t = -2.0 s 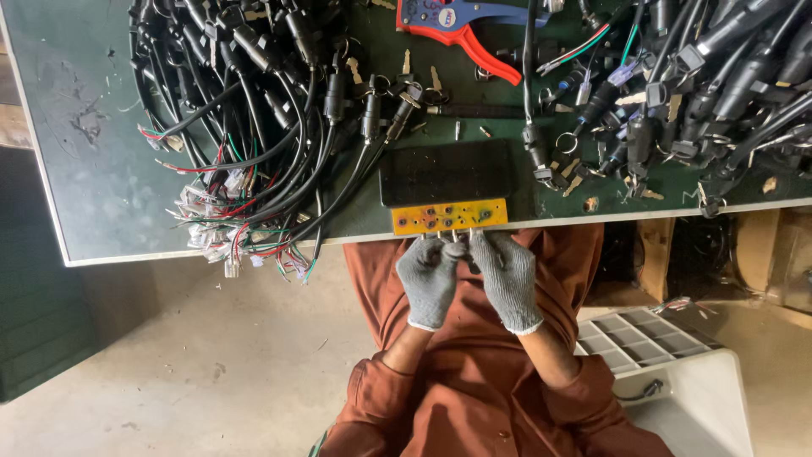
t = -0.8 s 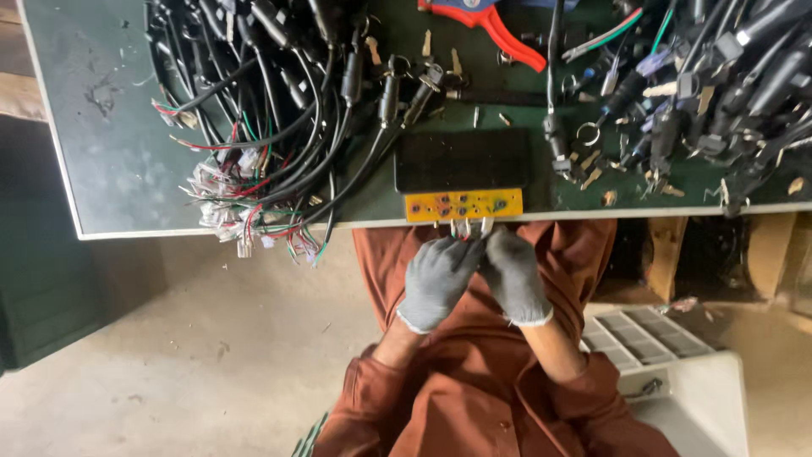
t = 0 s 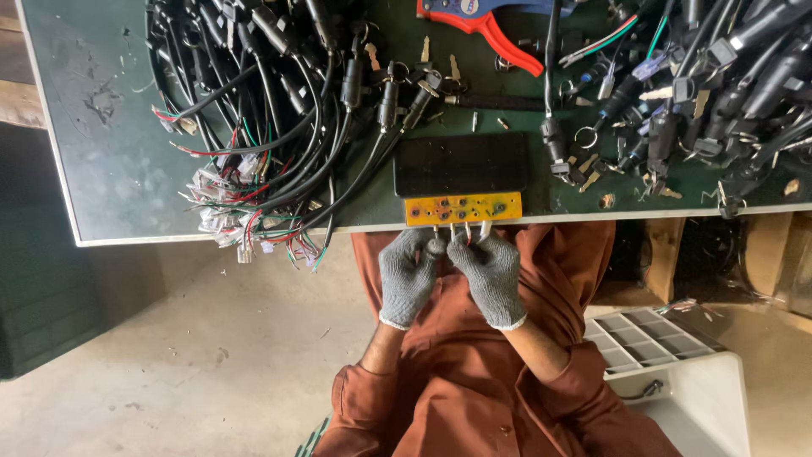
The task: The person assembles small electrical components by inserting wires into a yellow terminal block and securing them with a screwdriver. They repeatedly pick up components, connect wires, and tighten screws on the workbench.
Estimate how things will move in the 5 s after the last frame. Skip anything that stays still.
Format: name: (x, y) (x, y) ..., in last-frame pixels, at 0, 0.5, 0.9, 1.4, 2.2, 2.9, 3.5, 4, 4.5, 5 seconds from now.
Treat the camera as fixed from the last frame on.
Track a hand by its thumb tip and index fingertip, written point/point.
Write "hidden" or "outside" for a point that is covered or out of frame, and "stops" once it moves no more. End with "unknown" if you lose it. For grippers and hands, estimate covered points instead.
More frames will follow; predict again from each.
black ignition switch with cable: (454, 241) (454, 241) (460, 245) (452, 238) (432, 265) (416, 255) (329, 293) (334, 128) stops
black ignition switch with cable: (548, 81) (548, 81) (548, 81) (548, 81) (548, 81) (548, 81) (548, 81) (560, 140) (474, 250) (487, 254)
pair of keys on a ring: hidden hidden hidden hidden (547, 253) (479, 295) hidden hidden hidden hidden
left hand: (441, 238)/(438, 233) (441, 230)/(441, 233) (467, 241)/(441, 244) (465, 236)/(443, 238) (461, 286)/(471, 286) (464, 294)/(466, 286) (413, 290)/(419, 259) (429, 227)/(414, 181) (478, 255)/(475, 253) (469, 265)/(478, 246)
right hand: (450, 245)/(454, 241) (452, 242)/(456, 239) (449, 241)/(451, 225) (556, 255)/(547, 243) (547, 265)/(541, 249) (480, 297)/(490, 292) (582, 254)/(566, 230) (549, 185)/(540, 173) (502, 244)/(496, 225) (493, 243)/(490, 250)

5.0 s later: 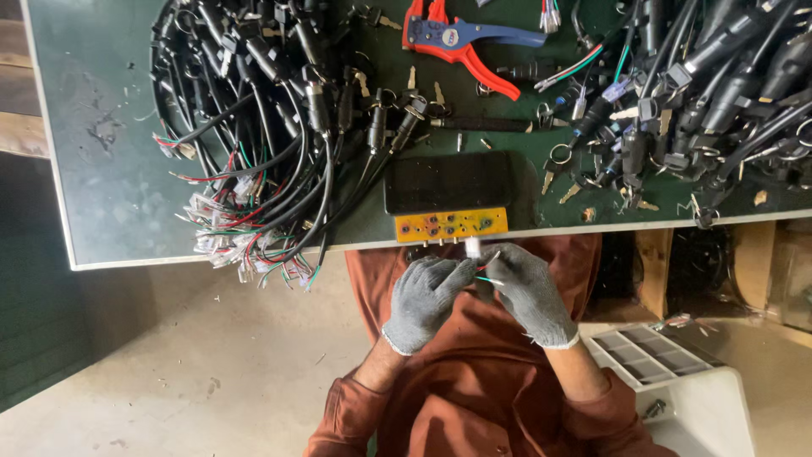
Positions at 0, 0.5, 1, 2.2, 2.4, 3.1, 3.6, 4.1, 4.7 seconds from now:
black ignition switch with cable: (480, 269) (462, 260) (460, 261) (453, 260) (458, 263) (456, 259) (448, 257) (447, 259) (456, 331)
left hand: (463, 282)/(471, 263) (451, 265)/(450, 261) (452, 260)/(453, 260) (464, 260)/(449, 252) (455, 269)/(450, 253) (468, 281)/(475, 265) (429, 255)/(430, 253) (457, 255)/(442, 259) (467, 253)/(435, 243)
right hand: (486, 261)/(483, 268) (484, 266)/(476, 264) (472, 259)/(474, 248) (498, 248)/(470, 242) (488, 247)/(471, 241) (509, 248)/(472, 251) (446, 254)/(447, 254) (439, 255)/(439, 243) (506, 356)/(526, 353)

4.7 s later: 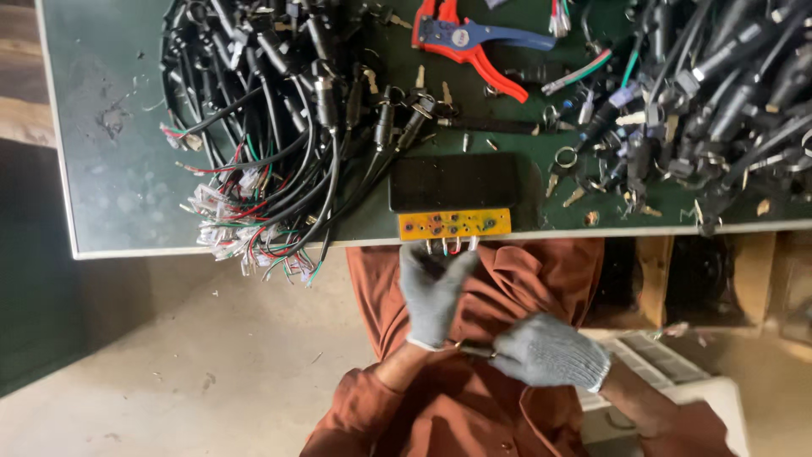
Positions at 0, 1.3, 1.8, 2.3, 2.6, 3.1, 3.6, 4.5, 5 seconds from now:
black ignition switch with cable: (454, 333) (439, 275) (432, 268) (449, 280) (503, 406) hidden hidden hidden hidden
black ignition switch with cable: hidden hidden hidden hidden hidden hidden (644, 151) (464, 287) (463, 277)
pair of keys on a ring: hidden (499, 290) (489, 320) (532, 296) hidden hidden hidden hidden hidden
left hand: (469, 255)/(436, 244) (468, 302)/(466, 300) (467, 299)/(462, 300) (473, 319)/(471, 277) (456, 341)/(505, 322) (469, 300)/(471, 285) (471, 293)/(475, 271) (476, 292)/(464, 278) (458, 270)/(458, 268)
right hand: (503, 359)/(523, 358) (504, 291)/(505, 280) (487, 304)/(485, 288) (508, 300)/(503, 302) (562, 444)/(538, 432) (631, 275)/(638, 272) (610, 167)/(624, 152) (479, 277)/(473, 274) (486, 275)/(479, 268)

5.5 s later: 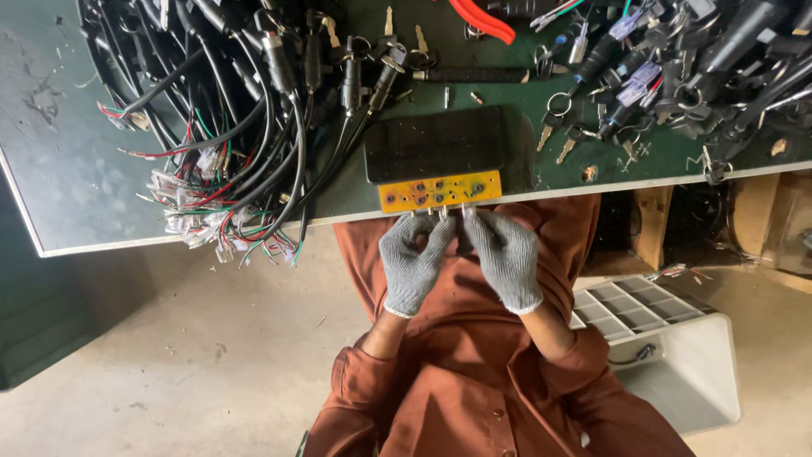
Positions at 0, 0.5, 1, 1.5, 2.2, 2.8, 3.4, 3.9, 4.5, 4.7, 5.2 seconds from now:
black ignition switch with cable: (457, 236) (442, 229) (446, 231) (437, 223) (444, 219) (437, 294) (414, 241) (402, 242) (389, 244) stops
pair of keys on a ring: hidden hidden hidden hidden hidden hidden (527, 252) (485, 293) (479, 282) (488, 279) (478, 285)
left hand: (446, 224)/(441, 233) (424, 233)/(421, 230) (438, 224)/(435, 235) (421, 223)/(414, 230) (453, 221)/(423, 218) (457, 250)/(422, 229) (438, 261)/(448, 259) (451, 264)/(460, 262) (456, 281)/(454, 270) (454, 279)/(450, 271) (456, 272)/(455, 268)
right hand: (467, 219)/(467, 223) (451, 226)/(454, 230) (449, 219)/(455, 225) (440, 225)/(442, 223) (445, 218)/(441, 201) (482, 316)/(496, 317) (517, 252)/(521, 232) (485, 276)/(482, 263) (460, 285)/(472, 278) (459, 279)/(470, 280) (469, 273)/(470, 269)

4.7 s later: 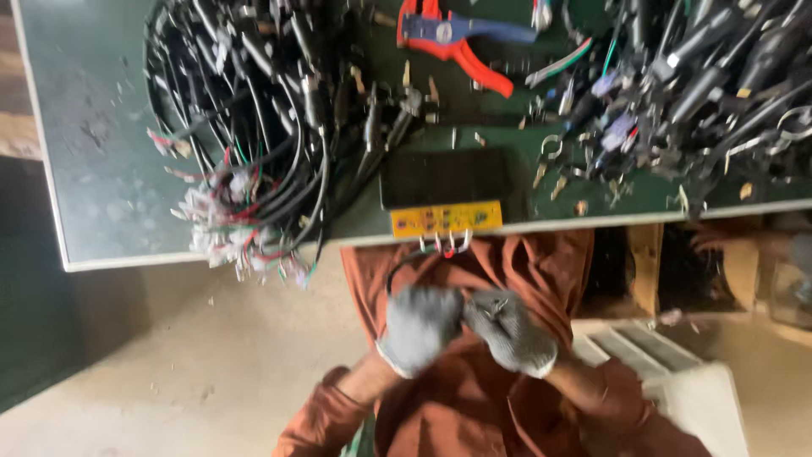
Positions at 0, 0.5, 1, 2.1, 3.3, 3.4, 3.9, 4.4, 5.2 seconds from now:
black ignition switch with cable: (393, 274) (394, 271) (394, 270) (390, 294) (430, 289) (429, 288) (431, 290) (429, 292) (421, 287)
black-handled screwdriver: (477, 121) (477, 121) (477, 121) (477, 121) (526, 312) (522, 311) (519, 313) (510, 329) hidden
left hand: (456, 309)/(452, 300) (458, 303)/(457, 298) (456, 293)/(458, 270) (460, 308)/(459, 284) (489, 326)/(494, 307) (488, 322)/(491, 305) (482, 326)/(495, 306) (496, 344)/(486, 330) (476, 330)/(485, 318)
right hand: (462, 307)/(472, 309) (471, 303)/(472, 300) (474, 297)/(470, 294) (508, 254)/(492, 239) (541, 326)/(486, 310) (549, 331)/(483, 313) (543, 323)/(486, 306) (537, 351)/(490, 315) (590, 353)/(561, 327)

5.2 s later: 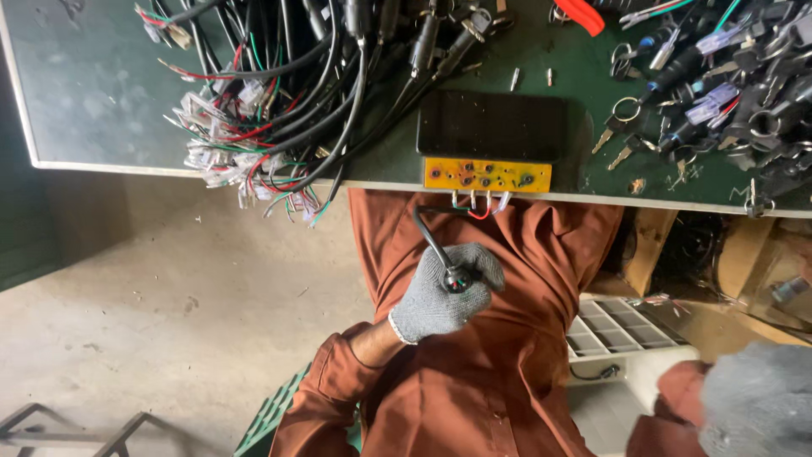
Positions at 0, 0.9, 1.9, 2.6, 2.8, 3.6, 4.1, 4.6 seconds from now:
black-handled screwdriver: hidden (525, 288) (526, 290) (538, 292) (553, 291) (518, 293) (514, 295) (506, 288)
left hand: (484, 295)/(496, 285) (485, 296)/(492, 281) (494, 294)/(497, 283) (484, 290)/(488, 285) (483, 291)/(485, 287) (482, 294)/(488, 285) (487, 308)/(480, 290) (488, 296)/(488, 292)
right hand: (611, 344)/(589, 314) (556, 295)/(511, 264) (562, 296)/(517, 268) (576, 319)/(539, 263) (564, 304)/(564, 268) (556, 304)/(518, 269) (530, 300)/(510, 263) (532, 301)/(502, 266)

